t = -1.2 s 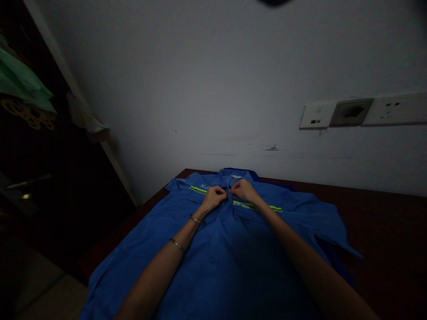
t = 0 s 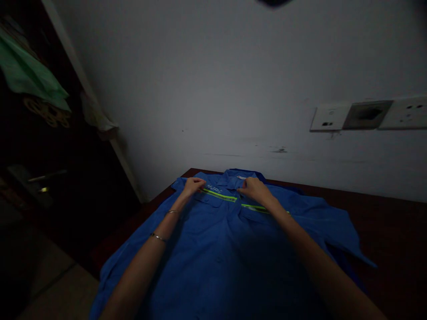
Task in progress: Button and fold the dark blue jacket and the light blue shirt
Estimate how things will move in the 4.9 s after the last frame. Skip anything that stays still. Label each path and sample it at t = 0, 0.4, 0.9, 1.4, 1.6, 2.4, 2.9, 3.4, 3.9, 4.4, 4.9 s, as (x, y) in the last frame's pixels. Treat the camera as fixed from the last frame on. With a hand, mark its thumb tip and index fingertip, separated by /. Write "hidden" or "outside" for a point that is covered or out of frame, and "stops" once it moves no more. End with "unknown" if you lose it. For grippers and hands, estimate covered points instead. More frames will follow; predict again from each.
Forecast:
light blue shirt: (230, 249) (226, 250) (225, 251) (223, 252) (222, 251) (222, 252) stops
left hand: (205, 182)/(205, 183) (197, 193)/(194, 200) (196, 196)/(195, 200) (198, 192)/(199, 198) (204, 196)/(201, 202) (204, 197)/(201, 201) (195, 189)/(197, 193) (194, 190)/(197, 191) (198, 193)/(200, 190) stops
right hand: (240, 190)/(243, 191) (212, 195)/(211, 198) (205, 201)/(210, 204) (205, 198)/(210, 201) (205, 198)/(210, 201) (206, 197)/(209, 200) (204, 196)/(204, 195) (206, 194)/(203, 193) stops

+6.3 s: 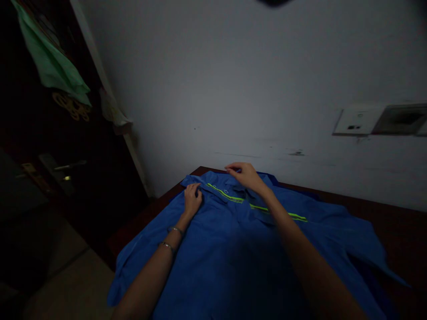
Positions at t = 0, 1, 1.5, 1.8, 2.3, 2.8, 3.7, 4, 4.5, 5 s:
light blue shirt: (230, 251) (234, 262) (234, 257) (233, 258) (234, 262) (234, 262) (237, 264) (239, 263) (238, 264) (239, 256)
left hand: (200, 191)/(203, 185) (233, 193)/(232, 201) (259, 211)/(252, 220) (262, 213)/(252, 220) (261, 213)/(251, 218) (260, 213)/(254, 219) (266, 207)/(259, 213) (263, 201)/(255, 208) (257, 196)/(252, 203) (270, 209)/(273, 209)
right hand: (229, 170)/(225, 170) (277, 219)/(270, 215) (275, 220)/(270, 214) (275, 220)/(270, 215) (275, 220)/(272, 216) (274, 222)/(271, 214) (274, 218)/(274, 216) (276, 223)/(272, 216) (278, 217)/(270, 211) (283, 215)/(273, 207)

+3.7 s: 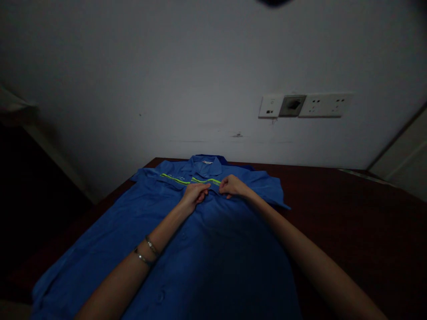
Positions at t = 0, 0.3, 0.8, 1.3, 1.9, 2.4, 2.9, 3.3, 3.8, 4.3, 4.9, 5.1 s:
left hand: (211, 184)/(206, 192) (208, 181)/(203, 188) (203, 177)/(201, 184) (215, 186)/(218, 185) (215, 183)/(216, 183) (215, 182)/(216, 183) (214, 183)/(216, 180) (190, 176)/(191, 179) (192, 201)/(183, 209) stops
right hand: (220, 193)/(220, 191) (219, 196)/(218, 191) (222, 191)/(216, 187) (224, 188)/(218, 184) (223, 186)/(220, 183) (222, 185)/(218, 184) (223, 187)/(218, 185) (226, 190)/(222, 186) (198, 198)/(193, 201) (193, 204)/(192, 206) (191, 204)/(190, 204) (190, 203)/(188, 202)

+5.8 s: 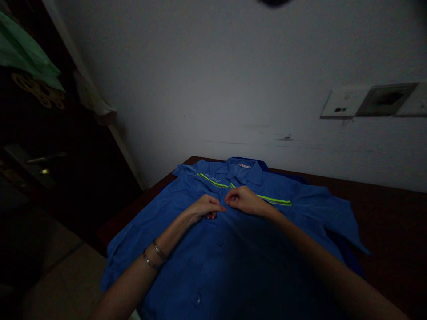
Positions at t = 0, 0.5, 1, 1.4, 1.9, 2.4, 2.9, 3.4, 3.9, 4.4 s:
light blue shirt: (223, 240) (223, 241) (222, 239) (222, 238) (223, 238) (223, 238) (223, 244) (223, 262) (218, 268) (216, 271)
left hand: (228, 210)/(218, 211) (224, 206)/(223, 210) (230, 222)/(233, 219) (223, 207)/(224, 209) (227, 209)/(229, 207) (223, 204)/(223, 205) (219, 211)/(215, 215) (219, 246)/(212, 246) (219, 252)/(209, 255) (218, 248)/(210, 250)
right hand: (230, 203)/(225, 204) (231, 204)/(227, 206) (225, 204)/(229, 209) (228, 204)/(231, 207) (229, 204)/(230, 207) (232, 203)/(235, 206) (236, 205)/(239, 209) (228, 235)/(226, 236) (222, 243)/(220, 245) (220, 244)/(220, 244)

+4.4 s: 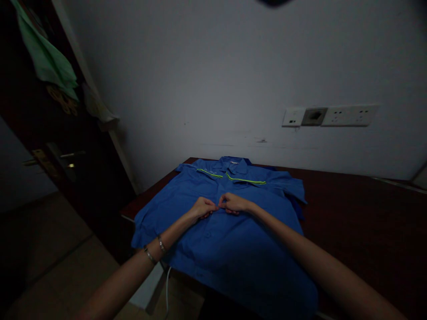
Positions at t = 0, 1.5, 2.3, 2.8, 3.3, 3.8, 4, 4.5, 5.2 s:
light blue shirt: (219, 222) (222, 222) (221, 222) (221, 222) (220, 222) (223, 219) (227, 216) (242, 214) (270, 218)
dark blue jacket: (298, 211) (298, 211) (298, 211) (298, 211) (298, 211) (298, 209) (300, 204) (317, 199) (362, 206)
left hand: (220, 208)/(214, 211) (222, 220)/(224, 217) (216, 206)/(218, 208) (214, 206)/(217, 207) (210, 206)/(212, 206) (216, 207)/(218, 196) unknown
right hand: (221, 206)/(220, 207) (216, 205)/(218, 207) (220, 205)/(219, 206) (220, 205)/(218, 206) (224, 204)/(222, 205) (235, 203)/(233, 191) (240, 198)/(238, 187) (257, 195)/(255, 187) (289, 201)/(284, 190)

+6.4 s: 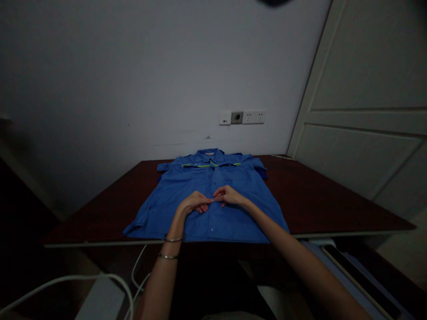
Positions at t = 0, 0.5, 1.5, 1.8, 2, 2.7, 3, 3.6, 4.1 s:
left hand: (215, 201)/(209, 206) (213, 204)/(207, 206) (212, 198)/(211, 204) (211, 200)/(211, 203) (213, 204)/(212, 205) (212, 204)/(215, 204) (213, 203)/(215, 203) (213, 202)/(215, 201) (213, 200)/(215, 199)

